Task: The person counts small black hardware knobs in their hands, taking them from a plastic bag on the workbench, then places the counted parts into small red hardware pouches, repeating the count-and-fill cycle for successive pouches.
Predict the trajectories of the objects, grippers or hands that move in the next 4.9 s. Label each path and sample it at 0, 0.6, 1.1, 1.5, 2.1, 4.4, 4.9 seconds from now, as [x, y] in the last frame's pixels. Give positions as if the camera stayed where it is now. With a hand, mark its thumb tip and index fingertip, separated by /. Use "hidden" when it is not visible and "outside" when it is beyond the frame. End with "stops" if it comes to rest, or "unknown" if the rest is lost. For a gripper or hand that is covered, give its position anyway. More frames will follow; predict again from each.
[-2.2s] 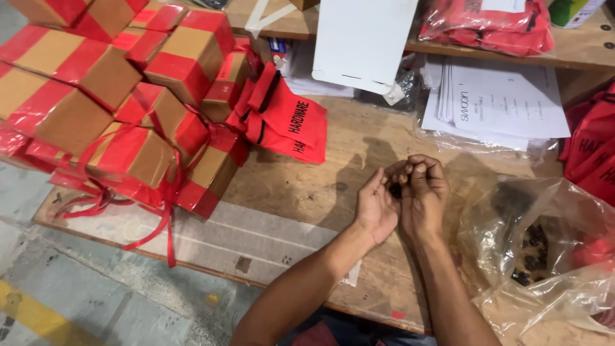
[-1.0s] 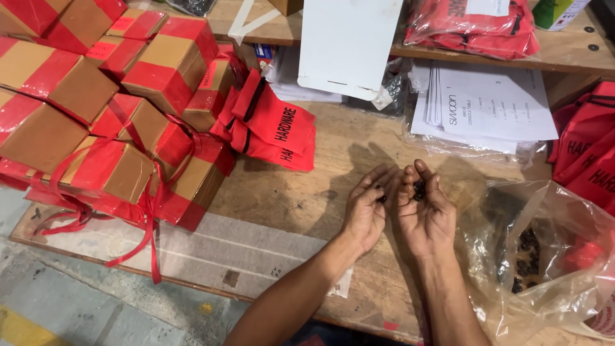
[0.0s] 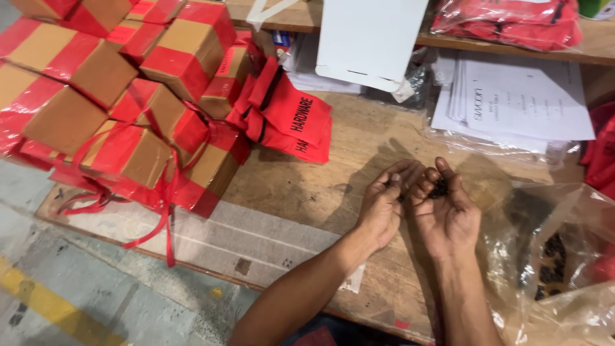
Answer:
handful of small black knobs: [435, 188] [431, 187] [434, 189] [421, 185] [412, 184] hidden [402, 173]
left hand: [398, 176]/[410, 162] [402, 186]/[405, 162] [392, 172]/[405, 162] [382, 171]/[403, 162] [365, 164]/[398, 152] unknown
right hand: [463, 175]/[439, 164] [453, 176]/[438, 165] [462, 173]/[436, 163] [494, 179]/[425, 154] [441, 185]/[423, 155] unknown

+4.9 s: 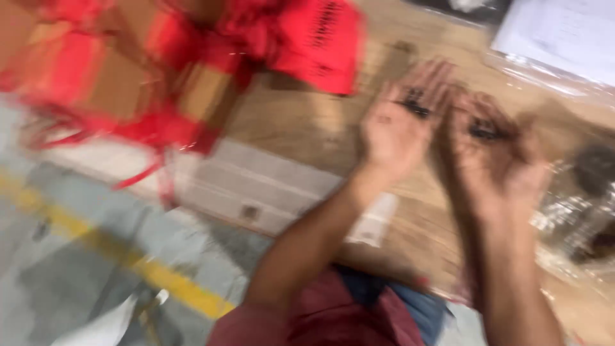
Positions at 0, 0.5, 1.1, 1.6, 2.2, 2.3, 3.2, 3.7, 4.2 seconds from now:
left hand: [386, 78]/[426, 59] [375, 73]/[426, 58] [369, 64]/[440, 53] [382, 69]/[441, 53] [377, 68]/[441, 52] [377, 68]/[440, 53] [376, 70]/[436, 52] [386, 68]/[449, 48] [495, 161]/[500, 113]
right hand: [533, 112]/[488, 102] [528, 114]/[476, 91] [583, 121]/[492, 84] [584, 121]/[494, 84] [583, 121]/[494, 82] [582, 122]/[493, 82] [572, 121]/[488, 87] [552, 119]/[472, 93] [482, 155]/[452, 144]

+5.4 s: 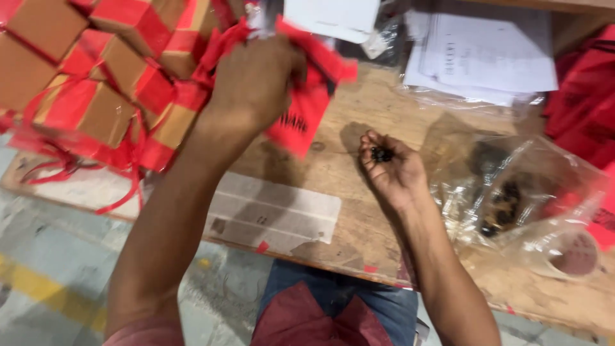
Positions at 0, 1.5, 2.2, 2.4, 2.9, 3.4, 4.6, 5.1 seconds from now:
red HARDWARE zip pouch: [306, 91] [349, 160] [354, 163] [357, 157] [346, 156] [342, 161] [329, 161] [342, 163]
left hand: [283, 82]/[299, 79] [381, 162]/[384, 158] [383, 167]/[384, 161] [383, 165]/[384, 156] [374, 167]/[374, 160] [371, 167]/[375, 159] [311, 121]/[296, 73] [291, 101]/[305, 75]
right hand: [390, 137]/[372, 133] [394, 162]/[384, 155] [396, 166]/[399, 156] [400, 164]/[391, 159] [376, 163]/[373, 157] [368, 158]/[364, 152] [357, 160]/[347, 148] [363, 162]/[354, 154]

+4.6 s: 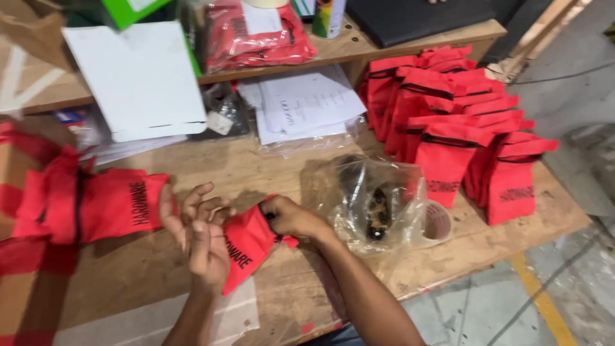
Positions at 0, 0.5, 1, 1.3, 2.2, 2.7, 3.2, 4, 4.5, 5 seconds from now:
red HARDWARE zip pouch: [250, 242] [262, 238] [260, 241] [258, 238] [255, 244] [260, 242] [259, 240] [262, 229] stops
left hand: [208, 220]/[178, 184] [186, 208]/[192, 179] [190, 207]/[199, 179] [190, 207]/[200, 180] [165, 212]/[194, 182] [297, 257]/[266, 191] [301, 263]/[274, 194] [296, 258]/[264, 192] [281, 251]/[249, 180] [279, 249]/[247, 180]
right hand: [274, 228]/[262, 223] [281, 227]/[270, 225] [285, 227]/[274, 227] [275, 226]/[260, 221] [277, 234]/[256, 233] [284, 246]/[276, 245] [290, 248]/[283, 249] [284, 236]/[281, 238] [276, 234]/[274, 230] [271, 236]/[272, 228]

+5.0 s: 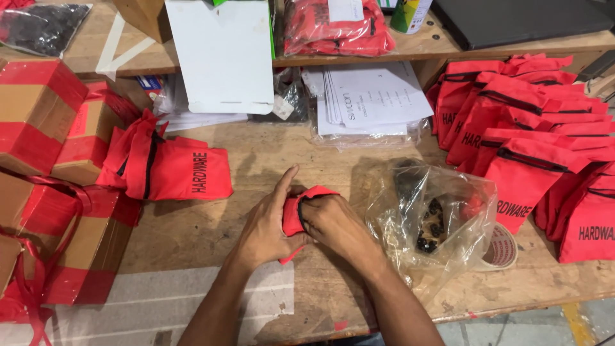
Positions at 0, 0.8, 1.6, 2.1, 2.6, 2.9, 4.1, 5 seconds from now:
red HARDWARE zip pouch: [300, 213] [294, 193] [316, 177] outside [558, 222] [538, 210] [498, 208] [498, 208]
left hand: [313, 240]/[293, 164] [295, 211]/[293, 184] [309, 199]/[302, 183] [337, 220]/[335, 208] [336, 225]/[335, 212] [335, 227]/[335, 213] [333, 231]/[333, 219] [336, 239]/[336, 225]
right hand: [307, 224]/[309, 216] [314, 193]/[311, 177] [334, 187]/[329, 171] [604, 214]/outside [564, 234]/[562, 213] [544, 213]/[549, 192] [412, 201]/[392, 175] [420, 171]/[411, 172]

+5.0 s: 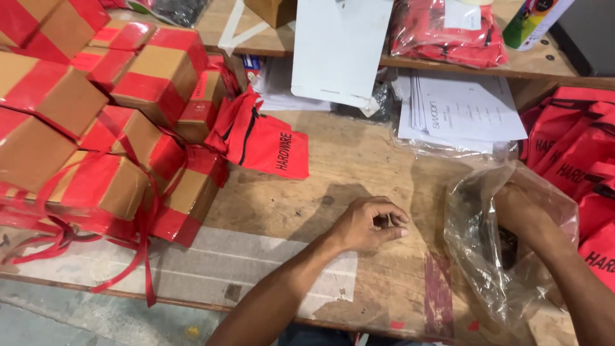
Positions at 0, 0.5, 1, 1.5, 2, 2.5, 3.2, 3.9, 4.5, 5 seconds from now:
handful of small black knobs: hidden hidden hidden hidden [448, 176] [365, 179] [381, 178] [381, 182] [378, 181] [358, 196]
left hand: [404, 236]/[405, 222] [403, 235]/[404, 222] [402, 237]/[402, 224] [400, 237]/[401, 225] [367, 172]/[389, 174] [339, 179]/[360, 174] [339, 179]/[365, 174] [338, 180]/[367, 176] [329, 174]/[363, 167] [333, 175]/[363, 171]
right hand: [495, 187]/[483, 186] [488, 196]/[475, 193] [507, 212]/[499, 203] [498, 231]/[492, 218] [455, 175]/[441, 171] [372, 163]/[366, 158] [391, 164]/[384, 158] [404, 161]/[389, 158] [435, 156]/[382, 148] [392, 170]/[380, 163]

